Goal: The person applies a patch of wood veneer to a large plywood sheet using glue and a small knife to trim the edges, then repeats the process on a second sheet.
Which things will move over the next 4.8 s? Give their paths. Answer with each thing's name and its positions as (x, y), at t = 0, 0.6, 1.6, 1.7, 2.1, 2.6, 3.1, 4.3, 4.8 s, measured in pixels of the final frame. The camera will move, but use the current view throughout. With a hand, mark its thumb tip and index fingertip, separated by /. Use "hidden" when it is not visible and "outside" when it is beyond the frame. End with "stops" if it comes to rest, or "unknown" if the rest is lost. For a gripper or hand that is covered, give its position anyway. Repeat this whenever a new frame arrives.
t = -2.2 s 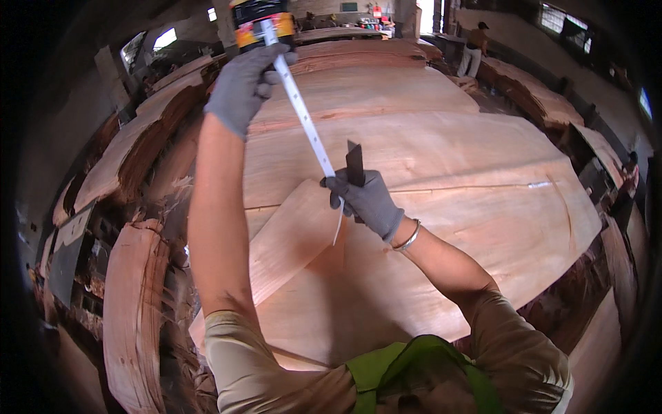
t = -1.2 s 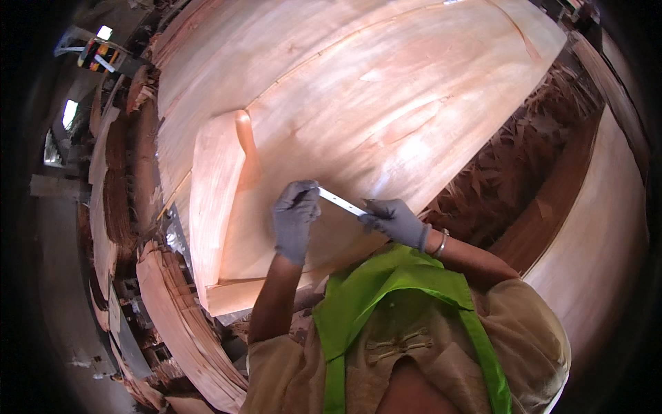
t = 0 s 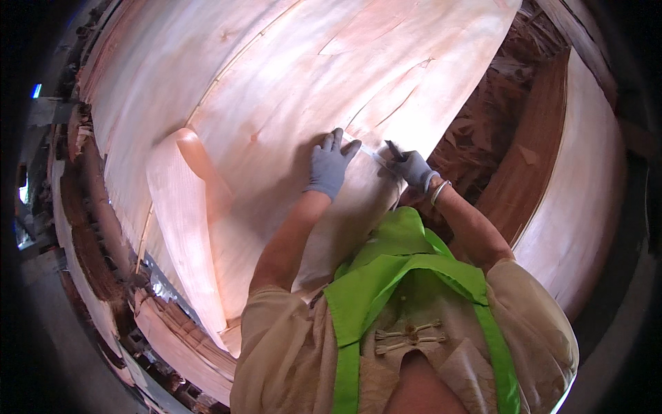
white perforated tape strip: (368, 151) (435, 126) (430, 96) (432, 99) (346, 60) (338, 65) (355, 27) outside (424, 10)
small dark knife: (395, 153) (454, 125) (446, 99) (444, 111) (368, 49) (342, 51) (372, 23) outside (438, 13)
left hand: (339, 156)/(356, 142) (343, 151)/(357, 137) (418, 88)/(427, 78) (420, 88)/(428, 77) (314, 85)/(308, 66) (328, 74)/(329, 61) (322, 66)/(322, 49) (414, 2)/outside (414, 3)/outside
right hand: (384, 163)/(384, 162) (445, 135)/(439, 132) (440, 106)/(434, 96) (439, 112)/(434, 104) (360, 60)/(359, 66) (340, 62)/(337, 57) (363, 35)/(362, 38) outside/(428, 1) (428, 9)/(428, 14)

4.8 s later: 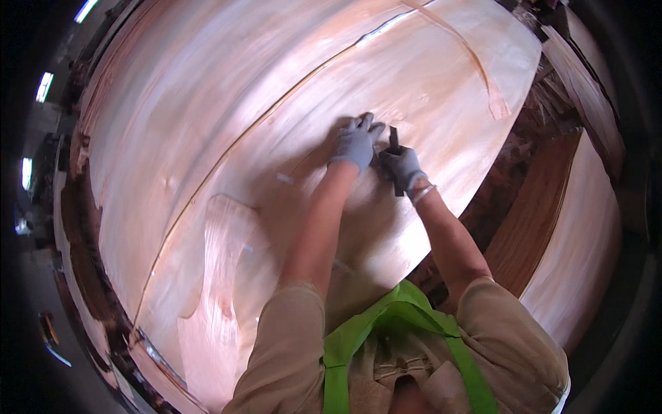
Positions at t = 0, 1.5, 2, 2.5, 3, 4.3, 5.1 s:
small dark knife: (395, 155) (512, 117) (443, 206) (341, 302) (287, 338) (148, 380) (166, 367)
irregular pink veneer offcut: (217, 305) (217, 305) (217, 305) (232, 325) (231, 337) (184, 405) (168, 391)
narrow veneer strip: (474, 55) (481, 72) hidden hidden hidden hidden hidden
left hand: (364, 139)/(379, 123) (343, 199)/(344, 187) (300, 307)/(294, 294) (246, 399)/(232, 398) (225, 391)/(216, 385) outside outside
right hand: (380, 151)/(381, 158) (500, 113)/(497, 104) (443, 204)/(438, 195) (333, 305)/(328, 301) (271, 332)/(277, 335) (147, 383)/(144, 379) (165, 368)/(166, 367)

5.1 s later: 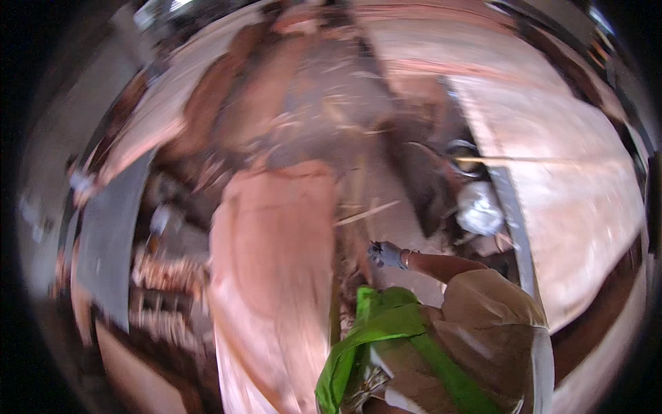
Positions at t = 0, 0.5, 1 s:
small dark knife: (373, 252) (454, 182) (474, 213)
long thin bamboo stick: (538, 160) (538, 140) (551, 148)
left hand: (272, 375)/(269, 377) (316, 205)/(312, 200) (460, 113)/(459, 111)
right hand: (368, 251)/(366, 252) (461, 173)/(456, 176) (477, 204)/(473, 204)

